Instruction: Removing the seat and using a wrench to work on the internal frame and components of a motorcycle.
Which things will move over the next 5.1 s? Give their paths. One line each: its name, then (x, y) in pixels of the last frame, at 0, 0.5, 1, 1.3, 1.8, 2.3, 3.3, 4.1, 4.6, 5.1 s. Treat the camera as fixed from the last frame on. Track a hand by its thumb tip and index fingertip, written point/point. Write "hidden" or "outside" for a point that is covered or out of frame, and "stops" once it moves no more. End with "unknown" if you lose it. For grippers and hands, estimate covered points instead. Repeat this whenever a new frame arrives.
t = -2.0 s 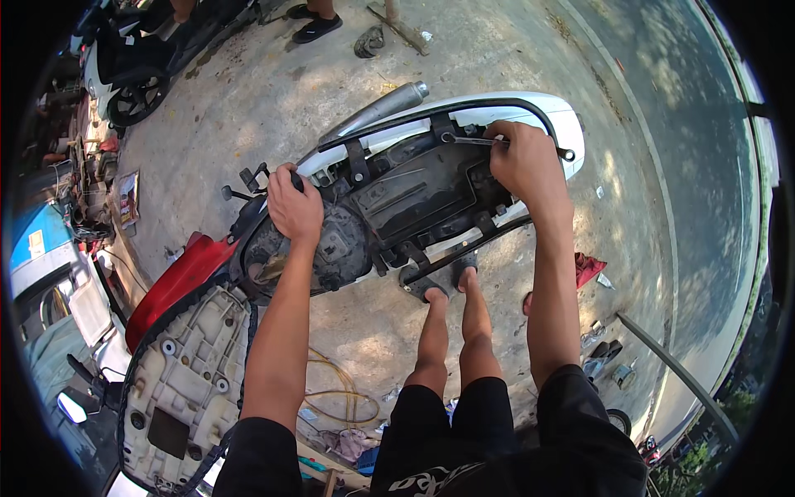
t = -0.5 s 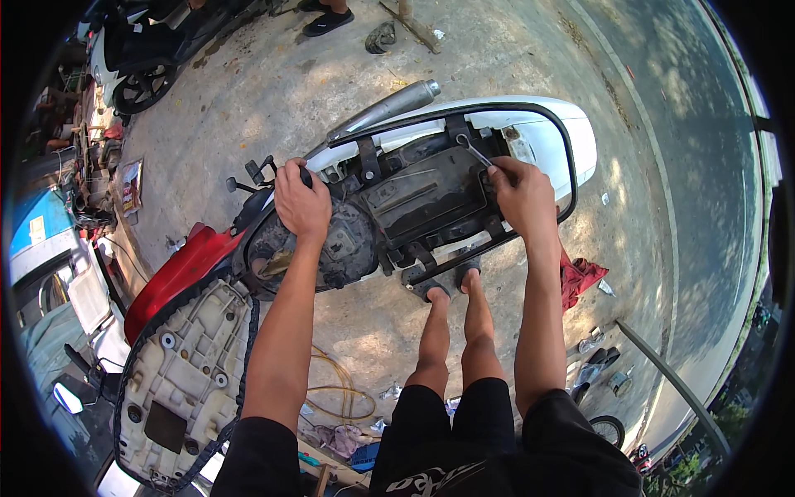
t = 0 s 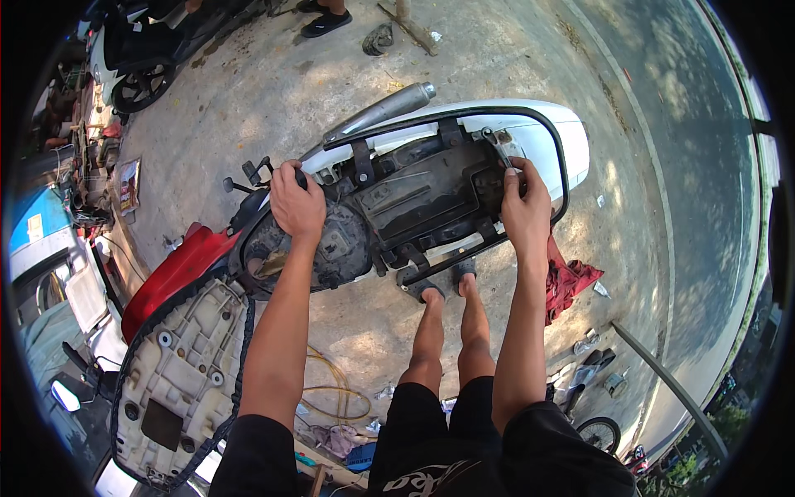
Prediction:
silver metal wrench: (507, 163) (475, 154) (474, 156) (467, 152) (500, 209) (503, 144) (449, 105) (384, 187) (409, 205) (411, 213)
small black tool: (301, 179) (311, 177) (291, 187) (342, 305) (416, 386) (456, 358) hidden hidden hidden hidden
left hand: (306, 175)/(298, 167) (317, 177)/(304, 169) (296, 182)/(288, 175) (344, 293)/(340, 291) (401, 377)/(401, 373) (438, 358)/(436, 353) (522, 366)/(520, 359) (532, 365)/(527, 359) (512, 365)/(510, 355) (471, 364)/(467, 356)
right hand: (507, 169)/(503, 164) (466, 147)/(476, 144) (466, 147)/(466, 140) (461, 145)/(464, 139) (499, 207)/(502, 205) (512, 144)/(506, 142) (453, 97)/(447, 94) (422, 168)/(400, 159) (405, 172)/(399, 183) (451, 235)/(445, 227)

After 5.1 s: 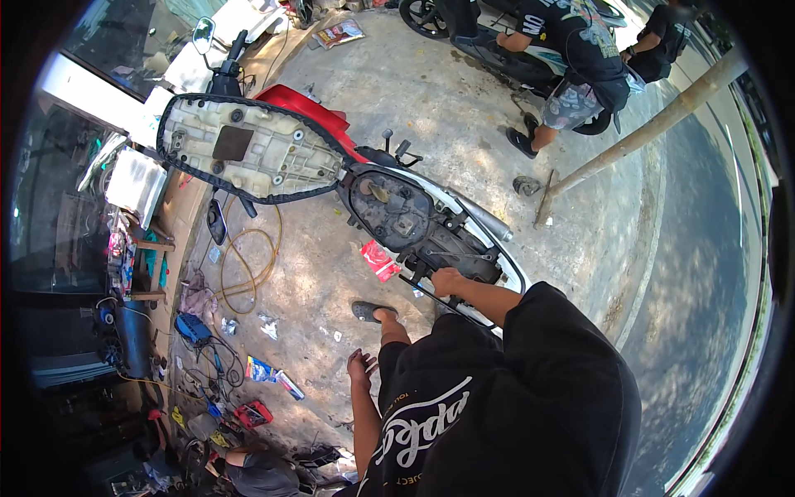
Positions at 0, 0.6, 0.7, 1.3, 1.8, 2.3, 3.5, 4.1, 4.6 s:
silver metal wrench: (435, 264) (431, 267) (434, 273) (478, 289) (506, 282) (492, 225) (482, 259) (487, 256) (493, 264)
left hand: (360, 352)/(362, 349) (363, 376)/(366, 374) (368, 375)/(371, 372) (373, 352)/(373, 349) (375, 366)/(375, 363) (375, 371)/(376, 368) (380, 359)/(380, 355) stops
right hand: (437, 292)/(439, 287) (443, 250)/(436, 253) (446, 259)/(438, 262) (473, 298)/(470, 304) (503, 295)/(508, 300) (504, 228)/(511, 217) (491, 269)/(495, 261) (495, 267)/(499, 259) (500, 275)/(501, 264)

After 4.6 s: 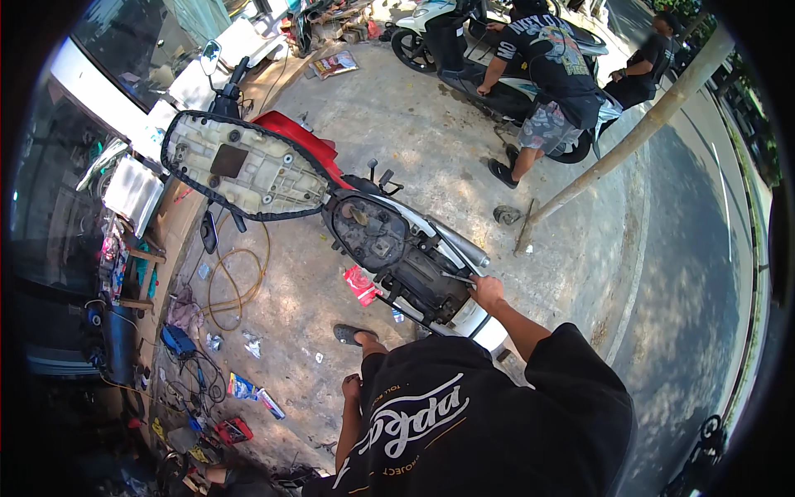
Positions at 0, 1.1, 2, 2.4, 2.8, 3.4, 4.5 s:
silver metal wrench: (466, 280) (466, 261) (462, 263) (458, 263) (454, 263) (446, 264) (489, 265)
right hand: (472, 290)/(474, 280) (469, 266)/(476, 259) (469, 260)/(475, 254) (473, 260)/(473, 256) (468, 262)/(468, 256) (456, 263)/(457, 271) (495, 267)/(497, 263)

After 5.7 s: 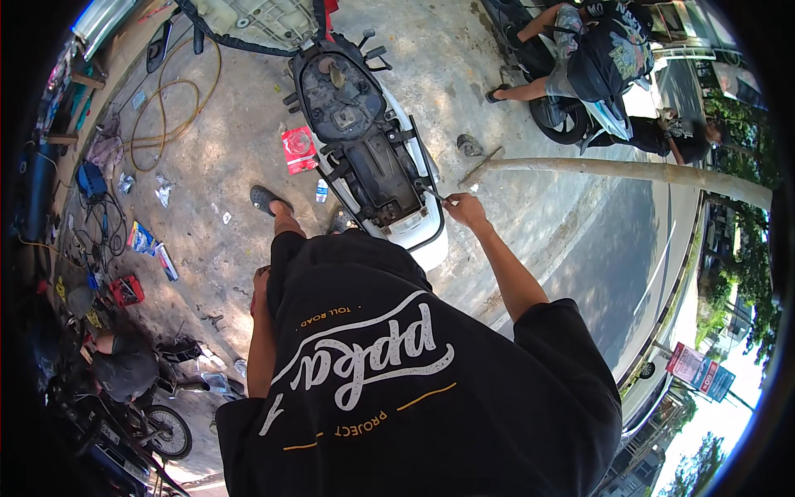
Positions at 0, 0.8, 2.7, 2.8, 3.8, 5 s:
silver metal wrench: (441, 199) (444, 204) (405, 212) (407, 215) (425, 228) (376, 144)
right hand: (446, 204)/(447, 201) (446, 208)/(451, 216) (380, 240)/(381, 238) (384, 242)/(384, 239) (429, 243)/(444, 219) (369, 147)/(367, 137)

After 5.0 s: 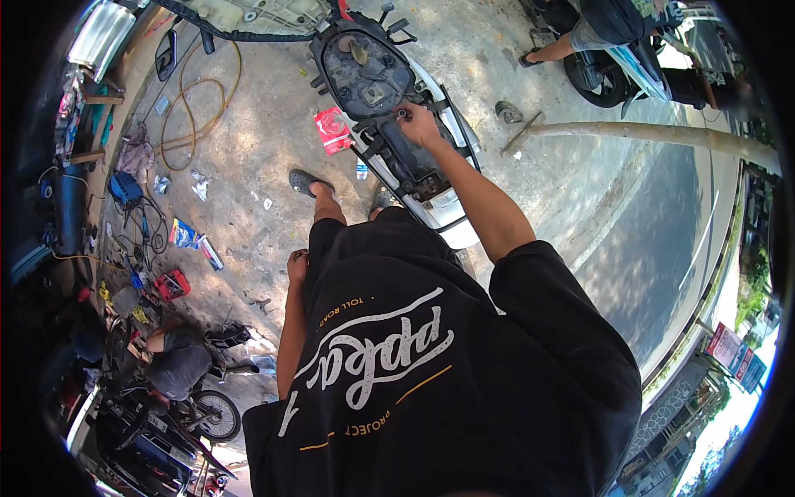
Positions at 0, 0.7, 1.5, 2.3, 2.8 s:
silver metal wrench: (407, 116) (491, 175) (494, 155) (367, 188) hidden
left hand: (307, 253)/(308, 249) (309, 241)/(310, 240) (318, 252)/(317, 249) (368, 155)/(377, 161) (375, 144)/(383, 154)
right hand: (400, 119)/(397, 110) (455, 157)/(455, 158) (457, 158)/(459, 158) (347, 185)/(352, 183) (362, 156)/(363, 158)

